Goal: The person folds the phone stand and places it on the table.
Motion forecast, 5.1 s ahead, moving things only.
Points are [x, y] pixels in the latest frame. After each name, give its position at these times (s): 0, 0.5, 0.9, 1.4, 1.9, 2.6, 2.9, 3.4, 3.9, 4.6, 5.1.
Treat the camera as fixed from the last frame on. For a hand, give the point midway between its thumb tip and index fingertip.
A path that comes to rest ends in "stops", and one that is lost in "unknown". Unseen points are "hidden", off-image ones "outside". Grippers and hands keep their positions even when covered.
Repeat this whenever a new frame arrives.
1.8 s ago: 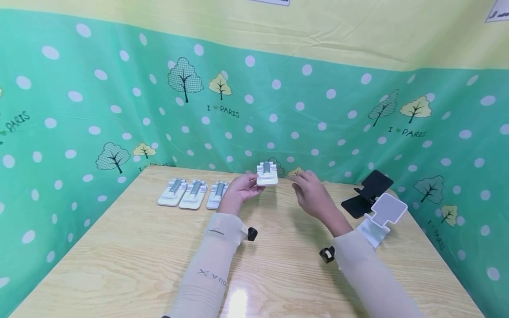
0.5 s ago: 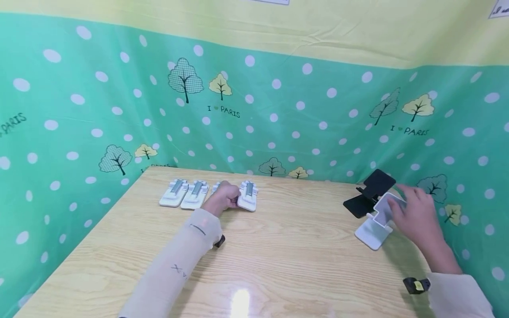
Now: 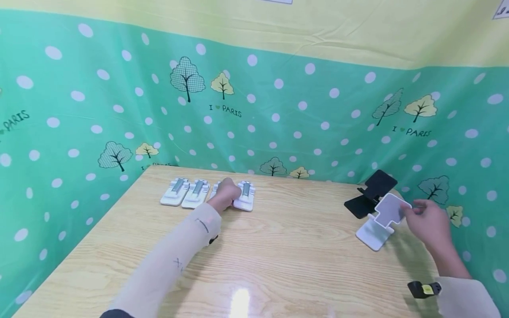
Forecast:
white phone stand: [383, 221] [383, 221] [378, 220] [369, 214] [355, 206] [333, 199] [323, 198] [311, 191] [302, 184] [298, 179] [298, 176]
left hand: [230, 192] [235, 194] [238, 189] [245, 188] [251, 190] [269, 191] [275, 195] [290, 198] [292, 192] [289, 189] [287, 189]
right hand: [411, 204] [407, 212] [394, 210] [384, 200] [370, 191] [345, 181] [335, 180] [324, 173] [314, 164] [306, 161] [306, 161]

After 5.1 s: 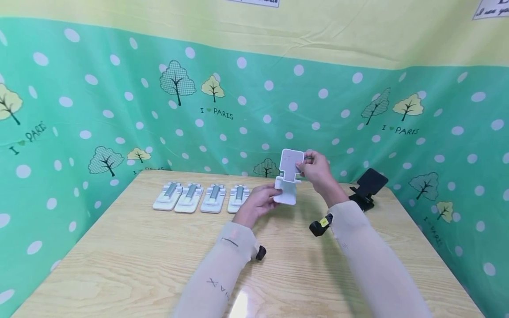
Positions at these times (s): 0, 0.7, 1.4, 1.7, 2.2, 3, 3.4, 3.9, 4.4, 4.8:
white phone stand: [289, 177] [288, 175] [287, 175] [286, 175] [282, 176] [275, 173] [274, 174] [273, 176] [270, 178] [270, 180]
left hand: [280, 189] [279, 188] [279, 188] [278, 187] [273, 185] [268, 183] [268, 183] stops
right hand: [298, 161] [296, 158] [296, 158] [295, 158] [291, 155] [284, 154] [284, 156] [283, 160] [279, 165] [279, 170]

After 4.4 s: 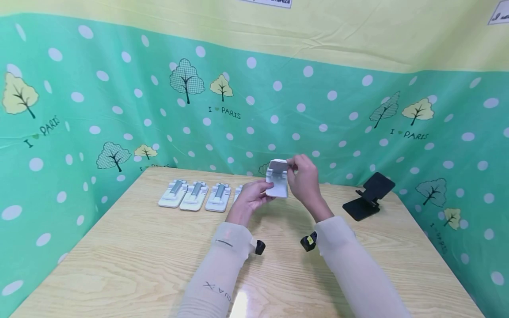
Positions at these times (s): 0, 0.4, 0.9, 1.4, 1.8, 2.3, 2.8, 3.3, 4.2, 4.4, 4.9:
white phone stand: [277, 178] [277, 181] [274, 182] [273, 180] [273, 180] [271, 179] [273, 179] [283, 180] [280, 192] [278, 195] [278, 198]
left hand: [271, 183] [270, 183] [267, 182] [261, 178] [261, 178] [261, 178] [260, 177] [269, 180] [266, 194] [266, 198] [265, 203]
right hand: [286, 166] [286, 171] [282, 178] [280, 183] [280, 186] [279, 189] [279, 193] [277, 194] [338, 182] [356, 179] [398, 178]

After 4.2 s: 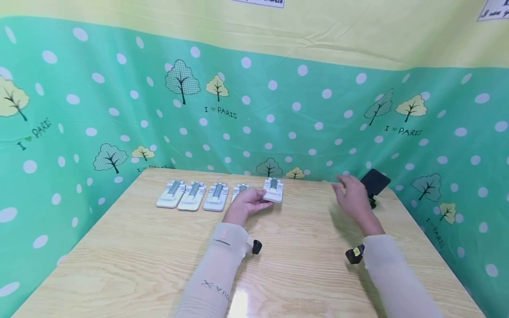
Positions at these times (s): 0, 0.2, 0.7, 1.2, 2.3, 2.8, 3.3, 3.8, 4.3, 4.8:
white phone stand: [274, 190] [272, 192] [272, 195] [274, 197] [270, 201] [272, 193] stops
black phone stand: [372, 187] [372, 187] [372, 187] [366, 192] [358, 191] [345, 186] [332, 185] [316, 182] [303, 178] [297, 177]
left hand: [264, 193] [263, 197] [262, 201] [256, 201] [252, 193] [259, 189] [275, 188] [283, 192] [289, 190] [284, 190]
right hand: [334, 179] [352, 176] [393, 174] [389, 178] [374, 174] [358, 165] [342, 162] [328, 158] [312, 152] [304, 155]

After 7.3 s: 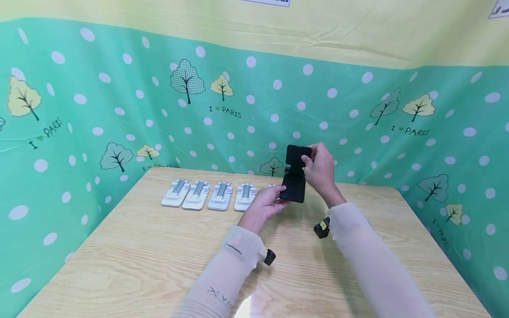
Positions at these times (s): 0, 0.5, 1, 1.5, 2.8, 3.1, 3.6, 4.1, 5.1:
black phone stand: [295, 174] [293, 174] [292, 177] [289, 178] [280, 179] stops
left hand: [283, 187] [281, 186] [280, 185] [277, 184] [269, 181] [266, 180] [264, 177] [266, 177] [269, 181]
right hand: [304, 151] [301, 154] [300, 159] [298, 166] [285, 172] [283, 176] [282, 183] [283, 187] [285, 192]

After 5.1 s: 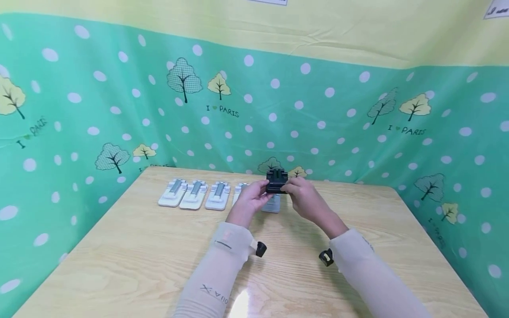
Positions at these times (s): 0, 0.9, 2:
black phone stand: [277, 181] [297, 193] [297, 198]
left hand: [267, 180] [288, 192] [288, 202]
right hand: [283, 192] [304, 206] [302, 213]

